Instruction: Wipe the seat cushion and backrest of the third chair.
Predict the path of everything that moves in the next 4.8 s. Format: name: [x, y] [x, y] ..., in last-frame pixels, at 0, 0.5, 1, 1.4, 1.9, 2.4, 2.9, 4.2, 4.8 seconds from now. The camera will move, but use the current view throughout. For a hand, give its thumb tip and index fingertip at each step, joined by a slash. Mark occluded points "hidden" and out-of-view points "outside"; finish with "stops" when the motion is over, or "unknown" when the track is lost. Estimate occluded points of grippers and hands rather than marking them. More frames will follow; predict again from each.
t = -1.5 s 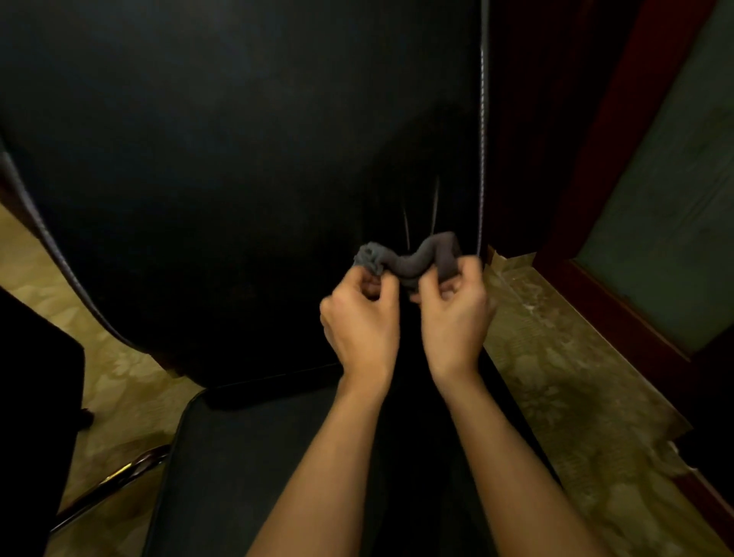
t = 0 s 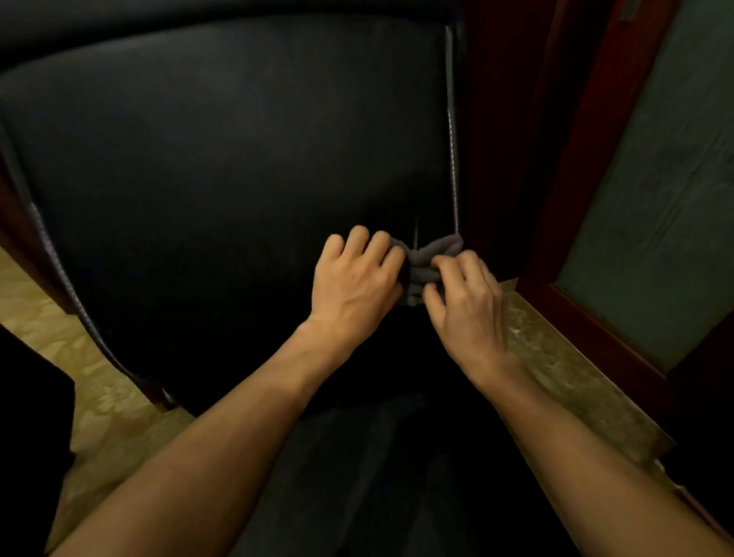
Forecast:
grey cleaning cloth: [420, 264] [405, 273] [399, 263] [415, 294] [421, 275] [439, 109] [437, 139] [458, 190] [457, 226]
left hand: [388, 268]/[380, 256] [372, 277]/[369, 263] [372, 266]/[374, 252] [386, 303]/[389, 280] [393, 285]/[392, 272] [409, 115]/[402, 108] [398, 155]/[400, 140] [438, 202]/[434, 198] [441, 236]/[435, 239]
right hand: [436, 280]/[441, 262] [429, 276]/[435, 270] [421, 266]/[427, 259] [437, 293]/[440, 299] [442, 279]/[442, 268] [465, 115]/[464, 102] [462, 140]/[459, 141] [477, 194]/[471, 184] [475, 227]/[470, 224]

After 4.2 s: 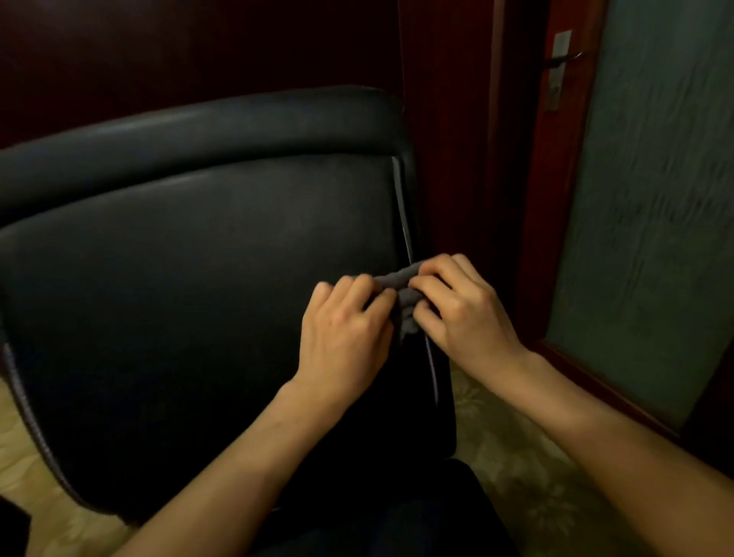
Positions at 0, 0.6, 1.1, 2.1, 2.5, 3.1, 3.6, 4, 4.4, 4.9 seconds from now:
grey cleaning cloth: [405, 294] [410, 327] [409, 326] [409, 281] [408, 294] [417, 398] [413, 361] [418, 338] [436, 450] [440, 432]
black leather office chair: [241, 368] [241, 368] [241, 368] [241, 368] [241, 368] [241, 368] [241, 368] [241, 368] [241, 368] [311, 404]
left hand: [385, 309]/[383, 302] [393, 341]/[390, 341] [391, 347]/[388, 344] [388, 291]/[394, 277] [384, 312]/[384, 304] [394, 413]/[396, 401] [388, 374]/[387, 373] [387, 353]/[390, 344] [407, 472]/[417, 460] [413, 450]/[421, 439]
right hand: [423, 296]/[417, 285] [426, 327]/[423, 322] [425, 330]/[423, 320] [434, 278]/[426, 267] [431, 293]/[424, 279] [433, 400]/[432, 388] [438, 363]/[435, 351] [445, 340]/[438, 326] [449, 473]/[444, 454] [443, 448]/[450, 433]

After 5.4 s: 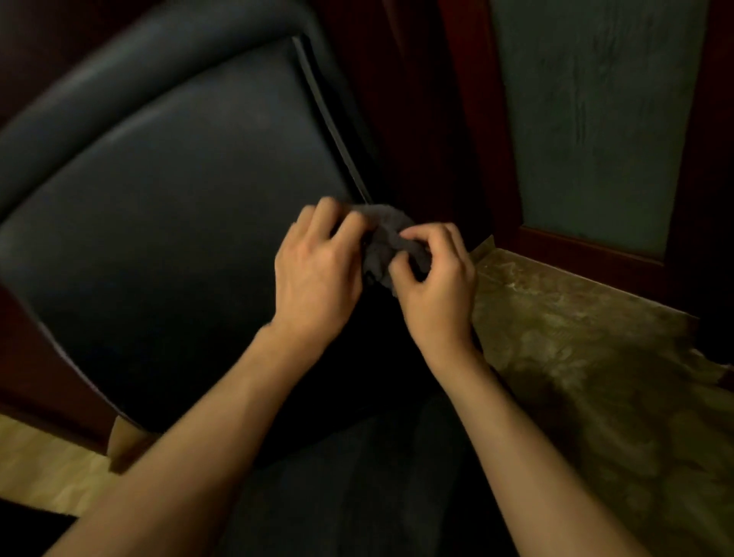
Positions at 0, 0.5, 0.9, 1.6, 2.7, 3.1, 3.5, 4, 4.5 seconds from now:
grey cleaning cloth: [384, 239] [409, 240] [457, 249] outside outside outside outside outside hidden
black leather office chair: [235, 299] [254, 312] [295, 309] [405, 152] [384, 215] stops
left hand: [354, 239]/[355, 232] [405, 249]/[390, 221] [456, 267]/[438, 246] [598, 394]/[628, 294] outside outside outside outside unknown
right hand: [405, 251]/[406, 235] [416, 231]/[401, 226] [467, 253]/[456, 234] outside outside outside outside outside unknown

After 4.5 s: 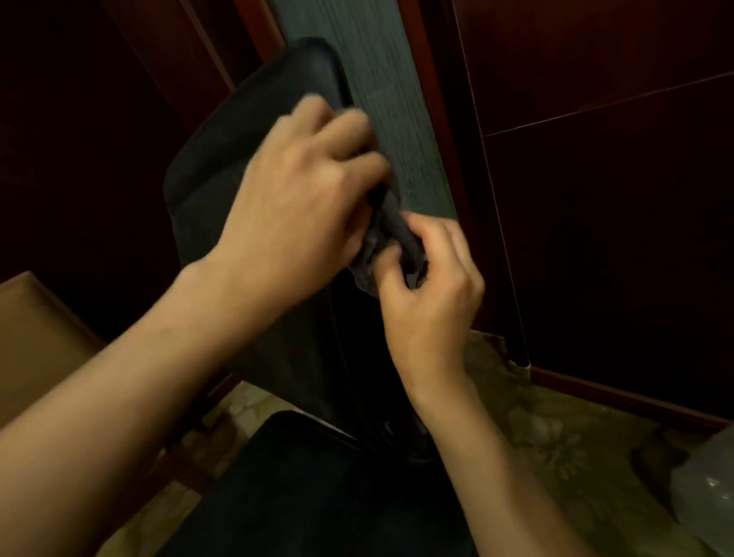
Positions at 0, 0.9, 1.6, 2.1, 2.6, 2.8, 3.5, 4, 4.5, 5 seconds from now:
grey cleaning cloth: [385, 230] [412, 409] [430, 437] [353, 332] [403, 412] [425, 437] [371, 389] [456, 424] [422, 429] [397, 445]
left hand: [374, 185]/[370, 185] [402, 445]/[407, 424] [432, 470]/[433, 455] [349, 319]/[350, 304] [397, 431]/[391, 419] [423, 468]/[422, 450] [357, 388]/[355, 372] [446, 443]/[446, 425] [395, 455]/[403, 431] [376, 457]/[380, 437]
right hand: [396, 249]/[400, 221] [419, 444]/[419, 420] [442, 469]/[443, 447] [363, 360]/[365, 339] [413, 437]/[414, 414] [439, 457]/[439, 435] [390, 416]/[387, 393] [479, 423]/[470, 411] [452, 427]/[442, 414] [416, 446]/[413, 438]

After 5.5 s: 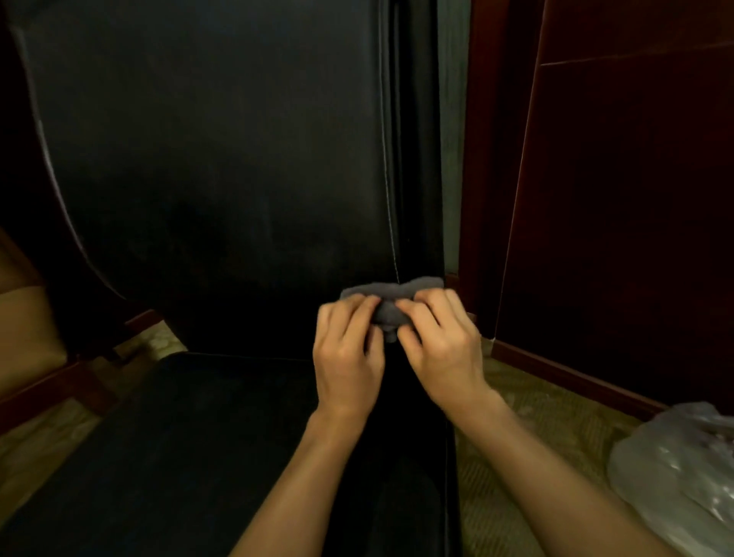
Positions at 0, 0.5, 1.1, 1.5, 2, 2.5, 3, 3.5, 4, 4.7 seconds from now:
grey cleaning cloth: [390, 304] [371, 236] [398, 246] [415, 305] [398, 328] [322, 339] [212, 486] outside outside outside
left hand: [367, 319]/[365, 299] [346, 256]/[346, 232] [359, 278]/[364, 251] [394, 329]/[399, 312] [381, 353]/[385, 332] [305, 354]/[305, 338] [183, 464]/[174, 440] outside outside outside
right hand: [409, 316]/[407, 303] [391, 213]/[388, 205] [421, 243]/[422, 228] [427, 312]/[430, 303] [413, 349]/[412, 333] [342, 338]/[335, 326] [237, 444]/[219, 432] outside/[111, 539] outside outside

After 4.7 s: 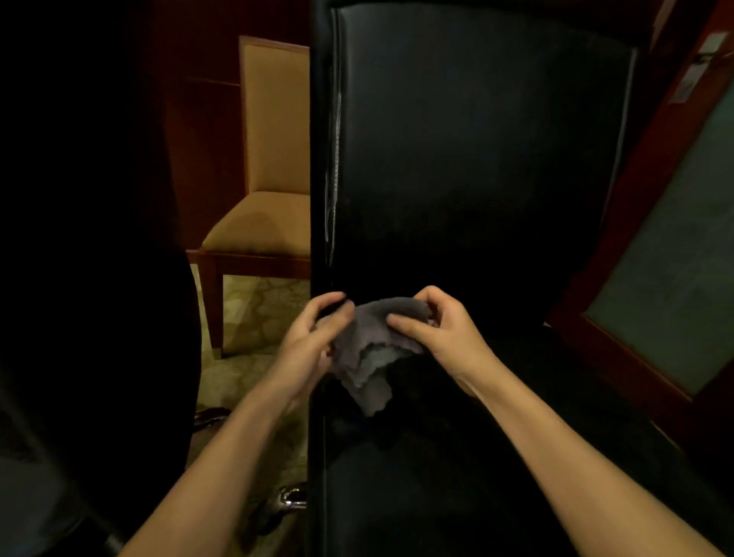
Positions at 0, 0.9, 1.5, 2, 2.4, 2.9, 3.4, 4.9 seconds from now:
grey cleaning cloth: [370, 342] [364, 350] [348, 344] [333, 329] [330, 310] [325, 289] [282, 337] [271, 490]
black leather office chair: [453, 247] [453, 247] [453, 247] [453, 247] [453, 247] [453, 247] [405, 251] [343, 267]
left hand: [353, 310]/[350, 297] [343, 294]/[346, 299] [325, 319]/[346, 324] [296, 324]/[316, 309] [312, 287]/[306, 271] [314, 275]/[311, 271] [260, 320]/[252, 316] [196, 494]/[174, 467]
right hand: [391, 320]/[406, 316] [374, 335]/[363, 321] [362, 311]/[347, 306] [360, 313]/[353, 314] [343, 299]/[348, 279] [341, 279]/[350, 273] [309, 324]/[313, 314] [322, 404]/[327, 381]

